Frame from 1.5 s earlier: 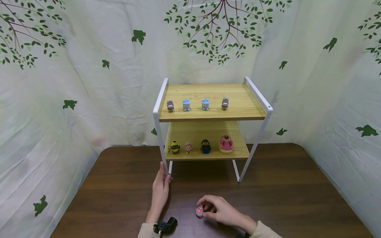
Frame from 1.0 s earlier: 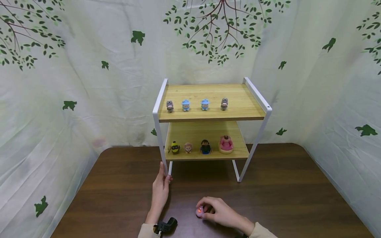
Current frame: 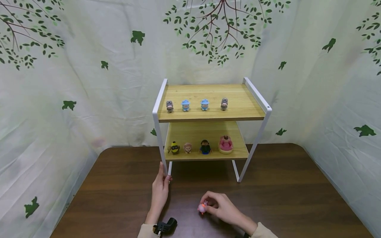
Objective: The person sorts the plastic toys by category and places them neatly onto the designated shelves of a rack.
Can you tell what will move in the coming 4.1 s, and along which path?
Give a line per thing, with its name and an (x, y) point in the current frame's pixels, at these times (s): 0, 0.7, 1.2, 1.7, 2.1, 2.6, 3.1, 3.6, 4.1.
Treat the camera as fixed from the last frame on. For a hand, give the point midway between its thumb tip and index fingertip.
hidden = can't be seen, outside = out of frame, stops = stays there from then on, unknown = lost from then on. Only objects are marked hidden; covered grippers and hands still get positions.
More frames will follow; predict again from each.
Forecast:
small pink duck toy: (203, 208) (210, 191) (212, 187) (215, 182) (219, 177) (223, 171) (227, 165) (230, 160) (235, 152)
right hand: (196, 206) (203, 190) (205, 185) (208, 180) (212, 176) (216, 169) (220, 163) (224, 158) (228, 150)

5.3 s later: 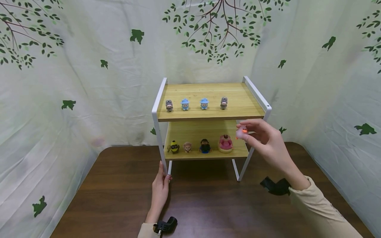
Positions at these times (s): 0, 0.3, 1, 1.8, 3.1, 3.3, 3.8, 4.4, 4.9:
small pink duck toy: (242, 132) (243, 126) (244, 112) (243, 104) stops
right hand: (235, 131) (237, 126) (237, 109) (236, 100) (235, 98) (233, 99) (233, 99) (240, 96) (249, 99)

